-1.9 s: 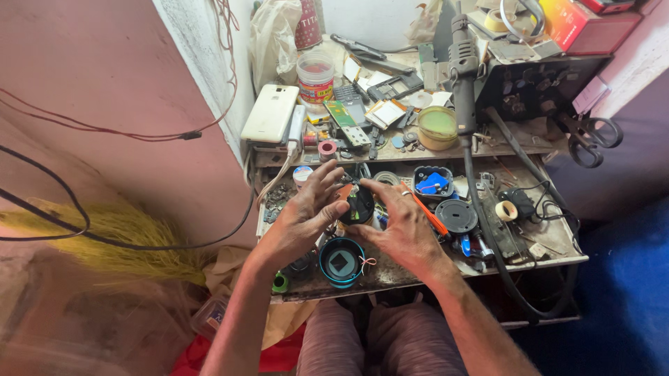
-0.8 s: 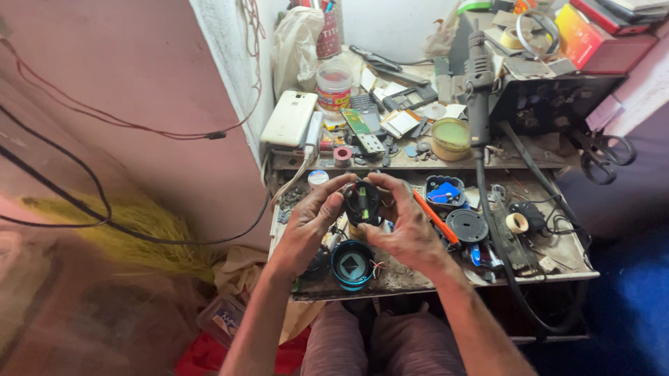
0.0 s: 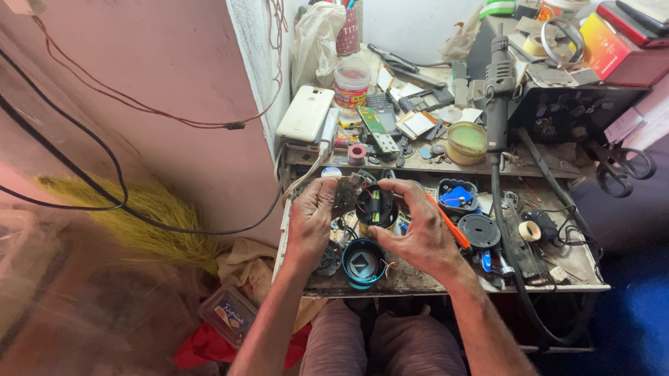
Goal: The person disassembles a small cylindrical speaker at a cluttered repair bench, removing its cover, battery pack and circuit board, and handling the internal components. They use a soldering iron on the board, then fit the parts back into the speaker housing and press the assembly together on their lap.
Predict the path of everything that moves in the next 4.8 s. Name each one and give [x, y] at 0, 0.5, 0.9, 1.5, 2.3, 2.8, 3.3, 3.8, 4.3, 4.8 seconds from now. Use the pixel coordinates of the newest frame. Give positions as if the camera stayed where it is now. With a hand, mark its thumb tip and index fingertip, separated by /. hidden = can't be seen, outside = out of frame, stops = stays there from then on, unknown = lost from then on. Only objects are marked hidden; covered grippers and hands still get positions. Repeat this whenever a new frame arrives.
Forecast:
gold cylindrical speaker housing: [375, 215] [376, 216] [376, 216] [376, 215] [379, 215] [383, 218] [389, 210] [455, 249] outside outside
black round holder with green battery: [375, 205] [377, 205] [377, 206] [376, 205] [379, 205] [383, 210] [392, 201] [449, 237] outside outside
round orange and green circuit board: [344, 195] [345, 195] [345, 193] [345, 191] [350, 190] [363, 190] [366, 180] [409, 199] outside outside
black strap with white toggle: hidden hidden hidden hidden hidden hidden hidden [431, 321] outside outside
left hand: [334, 181]/[350, 180] [340, 189]/[347, 178] [333, 186]/[342, 177] [335, 186]/[343, 179] [339, 183]/[344, 172] [354, 190]/[352, 180] [369, 193]/[361, 172] [470, 280]/[414, 161] outside/[367, 340] outside
right hand: [369, 232]/[382, 184] [370, 232]/[384, 185] [374, 232]/[386, 186] [378, 231]/[388, 188] [376, 228]/[391, 185] [379, 237]/[391, 189] [388, 226]/[397, 179] [443, 278]/[460, 198] outside outside

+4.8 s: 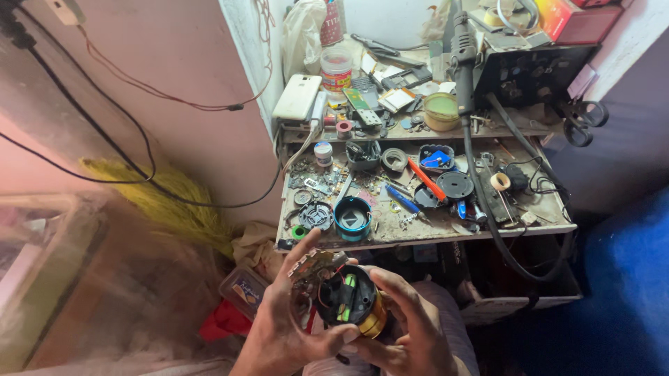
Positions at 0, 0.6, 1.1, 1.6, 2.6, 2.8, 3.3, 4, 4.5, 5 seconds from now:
gold cylindrical speaker housing: [361, 306] [360, 332] [368, 324] [372, 330] [356, 329] [355, 328] [364, 336] [376, 340] [376, 346] [373, 341]
black round holder with green battery: [346, 297] [351, 330] [343, 324] [348, 330] [340, 332] [339, 331] [339, 335] [357, 341] [360, 346] [359, 341]
round orange and green circuit board: [316, 267] [326, 333] [315, 324] [319, 331] [305, 332] [306, 331] [312, 328] [329, 336] stops
left hand: [353, 332]/[317, 233] [347, 373]/[303, 266] [337, 362]/[301, 268] [344, 369]/[301, 271] [327, 374]/[296, 270] [328, 373]/[295, 269] [326, 371]/[303, 263] outside/[324, 270] outside/[343, 282] [346, 371]/[351, 273]
right hand: [349, 349]/[375, 273] [343, 368]/[367, 304] [342, 349]/[371, 296] [349, 367]/[374, 305] [341, 369]/[363, 305] [342, 370]/[360, 305] outside/[360, 308] [372, 373]/[358, 302] outside/[359, 311] [383, 365]/[362, 308]

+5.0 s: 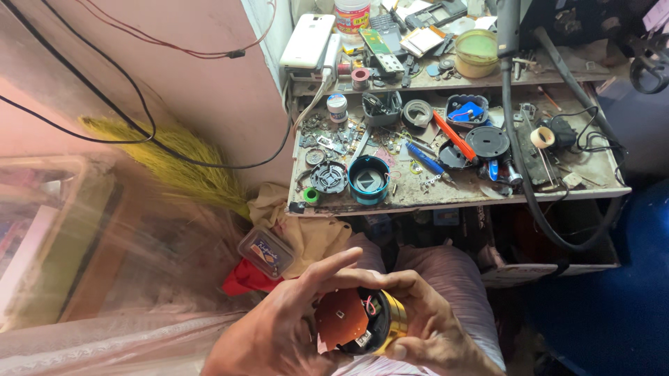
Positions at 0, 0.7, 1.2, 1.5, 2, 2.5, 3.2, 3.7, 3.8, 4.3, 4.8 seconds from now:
gold cylindrical speaker housing: [387, 322] [389, 323] [397, 313] [399, 307] [399, 305] [396, 301] [399, 304] [405, 304] stops
black round holder with green battery: [370, 321] [391, 309] [400, 296] [402, 292] [398, 295] [395, 293] [375, 285] [367, 282] [367, 282] [394, 298] [396, 301]
round orange and green circuit board: [341, 317] [372, 304] [388, 286] [390, 284] [384, 291] [384, 288] [356, 278] [350, 274] [350, 274] [369, 291] [376, 295]
black strap with white toggle: hidden [338, 308] [346, 293] [349, 288] [351, 294] [352, 295] hidden hidden hidden hidden hidden
left hand: [355, 354]/[361, 246] [377, 363]/[379, 230] [380, 350]/[367, 213] [390, 336]/[370, 211] [382, 337]/[376, 234] [403, 346]/[366, 231] [358, 327]/[353, 219] [338, 314]/[351, 219] [338, 314]/[349, 218] [387, 348]/[355, 222] [394, 360]/[375, 230]
right hand: [398, 347]/[376, 281] [419, 299]/[381, 267] [433, 280]/[387, 255] [434, 277]/[392, 253] [434, 288]/[399, 257] [434, 288]/[401, 255] [409, 334]/[394, 263] [419, 345]/[405, 265] [419, 345]/[406, 263] [420, 347]/[399, 264] [421, 339]/[396, 262]

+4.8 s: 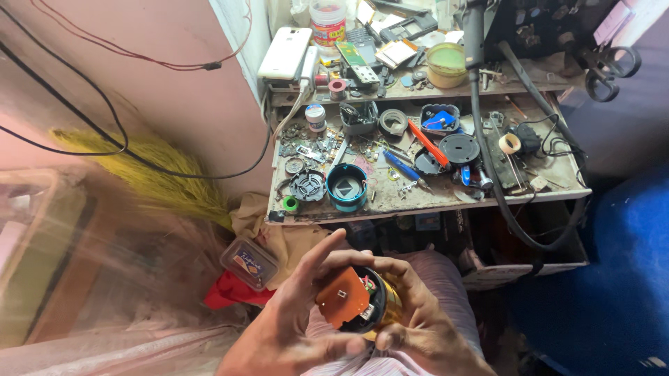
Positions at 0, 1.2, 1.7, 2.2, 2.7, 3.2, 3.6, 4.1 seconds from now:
gold cylindrical speaker housing: [376, 304] [372, 294] [374, 293] [378, 292] [377, 293] [372, 284] [371, 259] [375, 195]
black round holder with green battery: [362, 301] [371, 290] [372, 290] [380, 289] [382, 291] [368, 272] [367, 249] [373, 188]
round orange and green circuit board: [343, 296] [358, 291] [359, 290] [360, 292] [356, 294] [349, 247] [345, 209] [346, 159]
black strap with white toggle: hidden hidden hidden hidden hidden [327, 309] [322, 277] [335, 218]
left hand: [359, 358]/[342, 233] [368, 328]/[318, 239] [366, 328]/[322, 248] [373, 333]/[323, 249] [372, 332]/[319, 246] [342, 237]/[338, 231] [334, 199]/[340, 200] [340, 145]/[344, 149]
right hand: [388, 337]/[367, 265] [400, 276]/[370, 260] [402, 278]/[374, 257] [408, 280]/[377, 259] [412, 288]/[377, 260] [403, 255]/[366, 244] [362, 282]/[361, 224] [367, 213]/[377, 166]

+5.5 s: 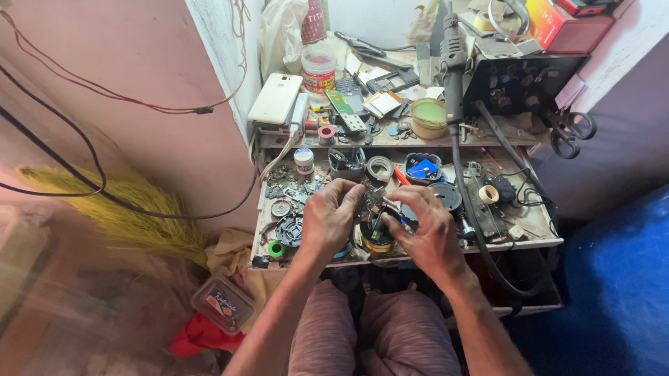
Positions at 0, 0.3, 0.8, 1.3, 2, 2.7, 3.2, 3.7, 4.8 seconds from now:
round orange and green circuit board: [369, 201] [370, 200] [369, 203] [370, 203] [368, 205] [368, 203] [355, 197] [345, 214] [331, 226]
black strap with white toggle: hidden hidden hidden [360, 247] [361, 254] [361, 254] [349, 245] [358, 267] [340, 270]
left hand: [361, 187]/[360, 190] [361, 187]/[365, 194] [359, 190]/[364, 198] [361, 191]/[365, 197] [360, 194]/[361, 199] [360, 192]/[364, 198] [344, 184]/[350, 193] [337, 199]/[344, 204] [320, 216]/[309, 208]
right hand: [385, 219]/[390, 196] [382, 218]/[385, 209] [377, 219]/[382, 211] [380, 221]/[384, 211] [381, 222]/[382, 213] [380, 222]/[383, 213] [379, 221]/[383, 212] [403, 215]/[401, 204] [382, 230]/[380, 219]

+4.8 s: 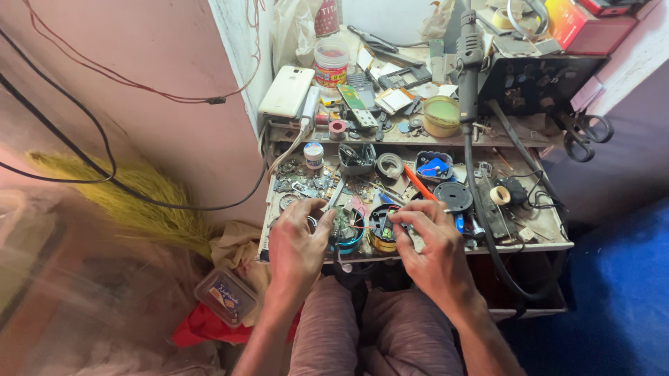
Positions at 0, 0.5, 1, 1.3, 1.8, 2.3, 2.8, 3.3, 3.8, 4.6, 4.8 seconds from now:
round orange and green circuit board: [343, 223] [338, 214] [338, 214] [338, 214] [338, 214] [338, 214] [338, 214] [340, 209] [334, 217] stops
black strap with white toggle: [351, 268] [349, 253] [336, 260] [336, 259] [331, 251] [331, 249] [331, 249] [327, 240] stops
left hand: [332, 213]/[322, 204] [341, 237]/[317, 223] [324, 231]/[317, 230] [310, 222]/[311, 222] [288, 200]/[288, 200] [276, 205]/[268, 202] [331, 204]/[320, 211] [325, 200]/[326, 212] [317, 212]/[320, 222] [315, 218]/[321, 228] [317, 220]/[320, 231]
right hand: [396, 229]/[395, 218] [396, 235]/[396, 223] [385, 237]/[383, 225] [384, 237]/[382, 225] [382, 237]/[381, 225] [386, 240]/[385, 226] [388, 241]/[388, 227] [390, 238]/[390, 225] [385, 240]/[384, 227] [375, 246]/[372, 232] [374, 247]/[371, 233]

